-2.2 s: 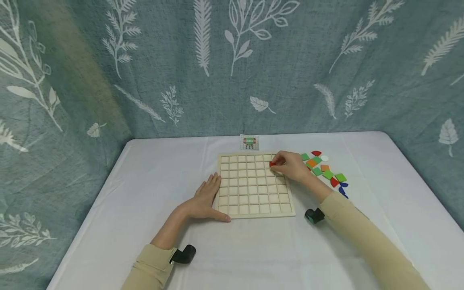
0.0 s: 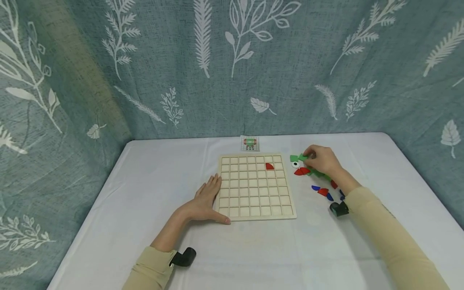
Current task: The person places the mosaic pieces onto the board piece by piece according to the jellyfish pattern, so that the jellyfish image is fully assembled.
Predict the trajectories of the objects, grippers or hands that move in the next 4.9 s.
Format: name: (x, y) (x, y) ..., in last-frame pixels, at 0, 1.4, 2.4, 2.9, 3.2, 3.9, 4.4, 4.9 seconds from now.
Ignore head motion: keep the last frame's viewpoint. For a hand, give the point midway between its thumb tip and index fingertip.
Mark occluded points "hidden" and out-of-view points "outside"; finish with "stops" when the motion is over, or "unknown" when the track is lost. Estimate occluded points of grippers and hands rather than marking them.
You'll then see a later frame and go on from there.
green square tile: (302, 158) (260, 165) stops
green square tile: (294, 159) (294, 159) (294, 158) (260, 164) (252, 167) stops
right hand: (293, 157) (253, 166) (284, 157) (254, 164) (244, 168) (282, 163) (297, 172) (299, 167)

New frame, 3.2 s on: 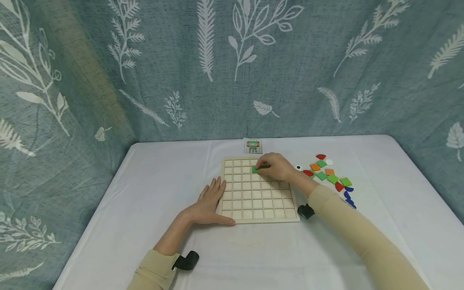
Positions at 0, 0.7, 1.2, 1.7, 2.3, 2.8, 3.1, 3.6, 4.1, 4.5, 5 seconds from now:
green square tile: (321, 176) (320, 174) (320, 173) (315, 169) (254, 169) (246, 170) stops
red quarter-circle tile: (308, 173) (308, 173) (308, 173) (308, 173) (308, 173) (308, 173) (309, 174) (311, 175) (311, 177) (279, 171) (239, 171)
right hand: (247, 170) (285, 165) (301, 175) (303, 169) (248, 170) (240, 170) (266, 163) (297, 177) (300, 177) (271, 171) (231, 170)

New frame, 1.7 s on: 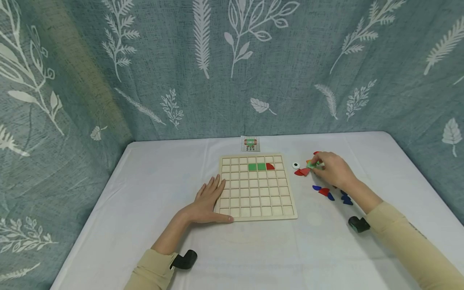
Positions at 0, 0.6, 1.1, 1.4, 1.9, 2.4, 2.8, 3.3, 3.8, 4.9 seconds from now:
green square tile: (312, 166) (251, 167) (243, 168) stops
red quarter-circle tile: (305, 172) (305, 172) (305, 172) (306, 172) (308, 173) (308, 175) (277, 168) (236, 169) stops
right hand: (300, 167) (245, 168) (237, 168) (263, 161) (294, 174) (298, 174) (268, 169) (228, 168) (225, 168) (295, 166)

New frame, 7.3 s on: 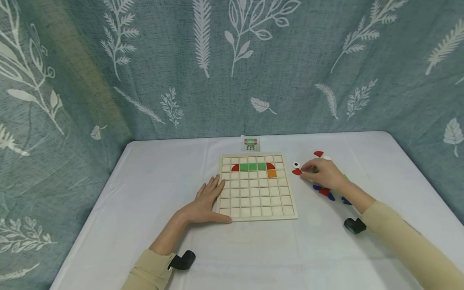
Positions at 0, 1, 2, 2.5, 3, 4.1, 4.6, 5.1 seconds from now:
red quarter-circle tile: (297, 172) (297, 173) (273, 180) stops
green square tile: (319, 174) (319, 174) (319, 174) (317, 175) (314, 175) (262, 182) stops
green square tile: (319, 161) (319, 161) (319, 161) (319, 161) (319, 161) (319, 161) (319, 162) (292, 166)
right hand: (290, 172) (282, 174) (259, 182) (278, 171) (303, 175) (258, 182) (305, 161) (283, 166)

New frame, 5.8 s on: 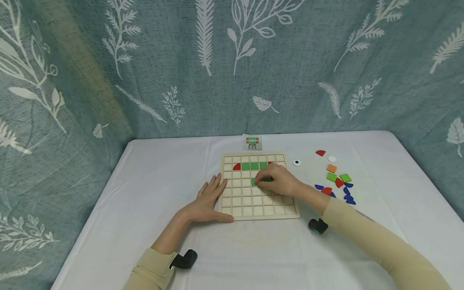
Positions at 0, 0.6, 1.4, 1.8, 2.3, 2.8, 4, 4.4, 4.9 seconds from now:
red quarter-circle tile: (320, 152) (320, 152) (307, 170) (307, 172) (307, 172) (307, 172) (308, 172) (305, 173) (300, 173)
lime green square tile: (331, 176) (331, 176) (331, 176) (331, 176) (323, 176) (257, 181) (246, 183) stops
right hand: (248, 182) (305, 153) (296, 169) (317, 170) (312, 176) (251, 181) (293, 174) (292, 174) (288, 173)

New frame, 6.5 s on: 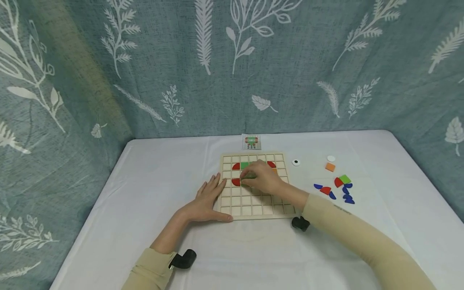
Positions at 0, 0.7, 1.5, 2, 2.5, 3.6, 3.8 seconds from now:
orange square tile: (330, 167) (330, 167) (330, 166) (298, 164) (240, 174) (236, 174) (236, 174)
right hand: (231, 180) (226, 182) (314, 165) (289, 165) (233, 175) (290, 162) (285, 163)

